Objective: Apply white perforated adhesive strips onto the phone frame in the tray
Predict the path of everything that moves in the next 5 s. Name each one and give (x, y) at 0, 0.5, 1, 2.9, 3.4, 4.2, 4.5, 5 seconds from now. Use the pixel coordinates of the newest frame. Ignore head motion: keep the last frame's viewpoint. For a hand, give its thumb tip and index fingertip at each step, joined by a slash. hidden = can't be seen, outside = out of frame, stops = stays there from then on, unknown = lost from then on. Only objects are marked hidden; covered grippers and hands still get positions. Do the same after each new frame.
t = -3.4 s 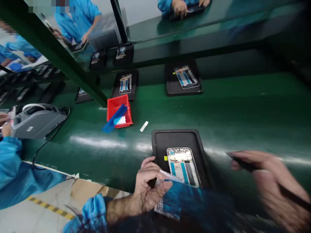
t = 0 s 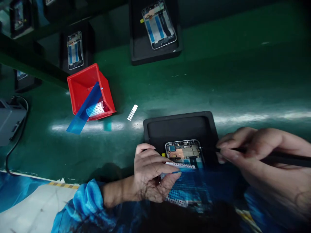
black tweezers: (262, 156) (255, 153) (256, 153) (258, 209) (253, 203) (249, 201) (247, 197) (245, 197)
white perforated adhesive sheet with blue film: (187, 186) (193, 191) (193, 189) (184, 184) stops
left hand: (177, 177)/(179, 175) (180, 186)/(186, 183) (183, 184)/(184, 182) (176, 173)/(176, 170) stops
right hand: (227, 155)/(253, 160) (212, 149)/(229, 155) (213, 149)/(228, 156) (232, 198)/(234, 210) (223, 196)/(228, 206) (230, 197)/(231, 202) (219, 191)/(227, 202) (225, 196)/(222, 199)

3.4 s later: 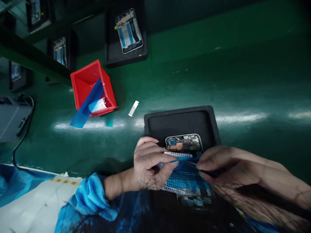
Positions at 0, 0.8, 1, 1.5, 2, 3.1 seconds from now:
black tweezers: (248, 189) (244, 187) (242, 183) (241, 184) hidden (263, 149)
white perforated adhesive sheet with blue film: (184, 175) (184, 174) (184, 174) (184, 174) (184, 174) (193, 182)
left hand: (176, 165)/(176, 163) (176, 165)/(176, 163) (176, 166)/(175, 162) (176, 166)/(176, 162) (176, 165)/(176, 163) (180, 173)/(180, 169)
right hand: (220, 184)/(224, 192) (226, 184)/(226, 188) (216, 179)/(223, 188) (222, 184)/(219, 186) unknown

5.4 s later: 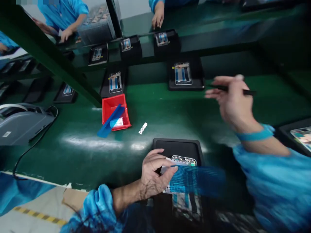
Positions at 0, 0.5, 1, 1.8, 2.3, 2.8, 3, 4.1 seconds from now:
black tweezers: (229, 89) (221, 125) (210, 175) (241, 167) (236, 168) (235, 170) (235, 172) hidden
white perforated adhesive sheet with blue film: (187, 179) (184, 182) (184, 181) (197, 193) (200, 191) (199, 191) (199, 191) (191, 181)
left hand: (175, 169)/(175, 168) (182, 177)/(182, 176) (182, 177)/(182, 175) (188, 190)/(192, 187) (189, 189)/(195, 187) (187, 190)/(194, 188) (186, 188)/(195, 186) (183, 177)/(184, 171)

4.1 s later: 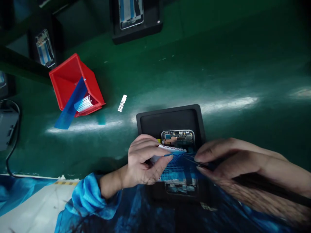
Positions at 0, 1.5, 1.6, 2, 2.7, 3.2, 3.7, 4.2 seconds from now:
black tweezers: hidden (231, 170) (231, 169) (231, 174) (244, 158) (248, 144) (250, 146) (254, 153)
white perforated adhesive sheet with blue film: (179, 166) (178, 164) (178, 164) (178, 164) (179, 166) (188, 173) stops
left hand: (170, 161)/(171, 156) (171, 160)/(172, 155) (172, 161)/(172, 155) (171, 161)/(172, 155) (170, 160)/(172, 156) (177, 169)/(180, 167) stops

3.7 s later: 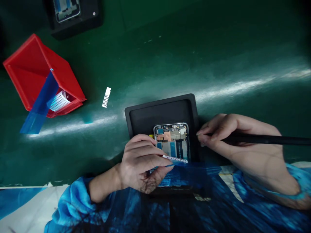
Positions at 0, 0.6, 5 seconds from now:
black tweezers: (248, 138) (252, 146) (216, 173)
white perforated adhesive sheet with blue film: (181, 173) (181, 174) (163, 171)
left hand: (168, 168)/(171, 166) (169, 169)/(170, 167) (162, 166)/(163, 162)
right hand: (205, 139)/(221, 144) (203, 145)/(221, 151) (188, 161)/(212, 169)

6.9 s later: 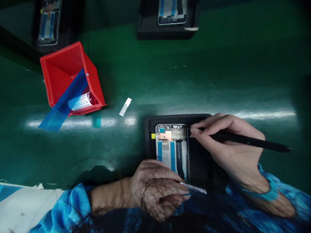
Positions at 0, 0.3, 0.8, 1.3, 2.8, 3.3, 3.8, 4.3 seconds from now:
black tweezers: (238, 138) (235, 139) (283, 170) (257, 196) (255, 188) (247, 180) (248, 184) (246, 186)
white perforated adhesive sheet with blue film: (193, 197) (193, 197) (180, 178) (179, 177) stops
left hand: (182, 201)/(188, 195) (182, 200)/(188, 195) (168, 166)/(170, 163) (170, 169)/(173, 163) stops
right hand: (195, 133)/(207, 136) (193, 135)/(204, 137) (248, 172)/(284, 177) (234, 192)/(225, 196) (246, 189)/(229, 192) (209, 179)/(224, 186) (234, 187)/(222, 189) (246, 195)/(225, 191)

